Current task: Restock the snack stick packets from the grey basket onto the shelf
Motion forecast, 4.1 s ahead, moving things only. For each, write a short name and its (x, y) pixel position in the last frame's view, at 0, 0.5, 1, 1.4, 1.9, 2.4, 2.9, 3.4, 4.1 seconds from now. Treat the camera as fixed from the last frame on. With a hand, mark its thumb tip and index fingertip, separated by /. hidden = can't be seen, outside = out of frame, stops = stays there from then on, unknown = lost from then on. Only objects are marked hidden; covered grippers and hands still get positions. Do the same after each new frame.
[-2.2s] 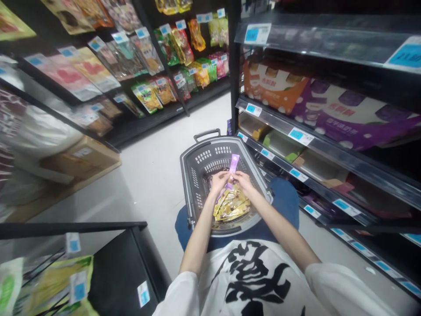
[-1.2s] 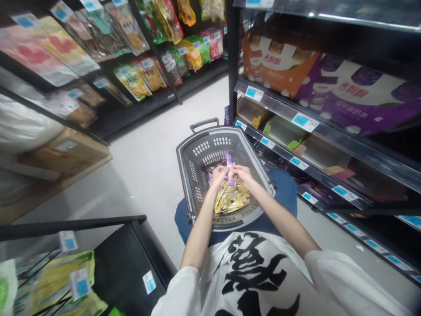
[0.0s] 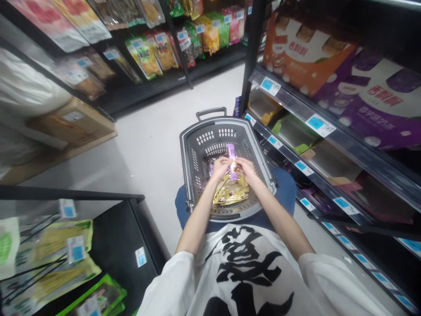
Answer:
purple snack stick packet: (233, 162) (233, 162) (231, 160) (231, 158) (230, 156) (229, 157) (240, 154) stops
left hand: (232, 158)/(231, 161) (231, 158)/(230, 160) (230, 156)/(229, 159) (231, 158)/(229, 157) (233, 157)/(231, 156) (233, 158)/(228, 157) (232, 158)/(229, 155) (230, 156)/(225, 153) (228, 153)/(225, 151)
right hand: (233, 161)/(234, 159) (233, 163)/(235, 160) (234, 160)/(234, 160) (230, 162)/(230, 163) (231, 161)/(233, 158) (231, 161)/(232, 158) (237, 157)/(240, 156) (238, 153)/(241, 156) (244, 150)/(244, 151)

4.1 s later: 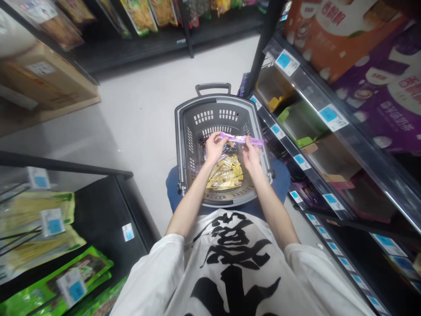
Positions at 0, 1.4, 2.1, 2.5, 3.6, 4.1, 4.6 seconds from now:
purple snack stick packet: (241, 140) (240, 142) (241, 142) (256, 148) hidden hidden hidden
left hand: (228, 137)/(224, 134) (226, 133)/(221, 134) (234, 141)/(229, 137) (240, 153)/(232, 152) (249, 161)/(252, 156) (249, 163)/(251, 159) (251, 163)/(250, 161)
right hand: (245, 135)/(245, 137) (233, 143)/(236, 141) (237, 139)/(240, 138) (257, 145)/(253, 144) (320, 188)/(319, 189) (315, 188)/(313, 188) unknown

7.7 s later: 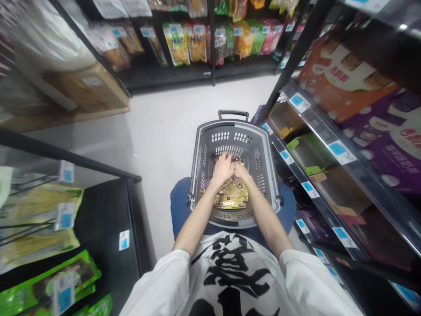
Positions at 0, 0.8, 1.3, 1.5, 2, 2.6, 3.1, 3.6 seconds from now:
left hand: (234, 164)/(232, 156) (230, 150)/(228, 149) (234, 155)/(233, 153) (235, 155)/(234, 156) (236, 156)/(235, 158) (237, 156)/(236, 157) (236, 155)/(235, 156) (217, 148)/(214, 148)

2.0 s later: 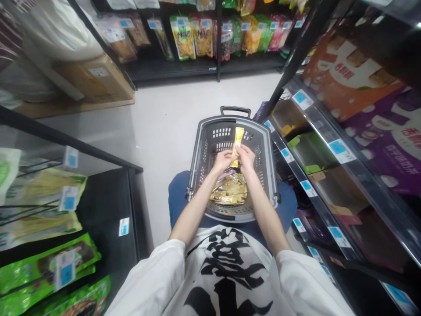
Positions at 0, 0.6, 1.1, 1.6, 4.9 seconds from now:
left hand: (236, 151)/(235, 153) (236, 152)/(236, 153) (236, 150)/(235, 152) (218, 143)/(214, 143) (211, 142)/(215, 143)
right hand: (235, 146)/(238, 144) (236, 145)/(238, 145) (239, 145)/(240, 145) (244, 148)/(246, 145) unknown

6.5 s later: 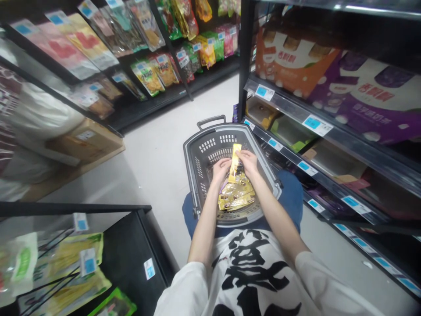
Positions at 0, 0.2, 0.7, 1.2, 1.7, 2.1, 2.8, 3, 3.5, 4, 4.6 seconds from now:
yellow snack stick packet: (234, 163) (235, 164) (227, 159) (229, 159) (230, 160) (229, 161) (231, 161) (231, 161) (230, 161) (231, 161) (234, 154)
right hand: (235, 151)/(239, 152) (234, 152)/(239, 153) (227, 160)/(231, 157) (230, 160)/(236, 159) (231, 161)/(238, 162) (231, 161)/(234, 159) (233, 161)/(238, 161) (233, 161)/(238, 161) (232, 160)/(238, 160) (237, 159)/(235, 157) (240, 158)/(237, 157)

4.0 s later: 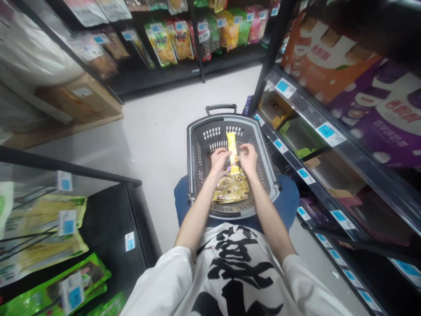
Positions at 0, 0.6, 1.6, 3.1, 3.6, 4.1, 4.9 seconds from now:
yellow snack stick packet: (234, 153) (239, 146) (264, 115) hidden hidden hidden hidden
left hand: (228, 147)/(228, 150) (240, 151)/(238, 146) (233, 146)/(233, 145) (240, 150)/(241, 152) (240, 154)/(242, 153) (243, 153)/(243, 152) (215, 146)/(219, 147)
right hand: (241, 153)/(239, 149) (244, 152)/(241, 150) (267, 125)/(268, 125) (269, 123)/(273, 118) (270, 122)/(274, 119) (270, 123)/(274, 119) (229, 151)/(230, 149)

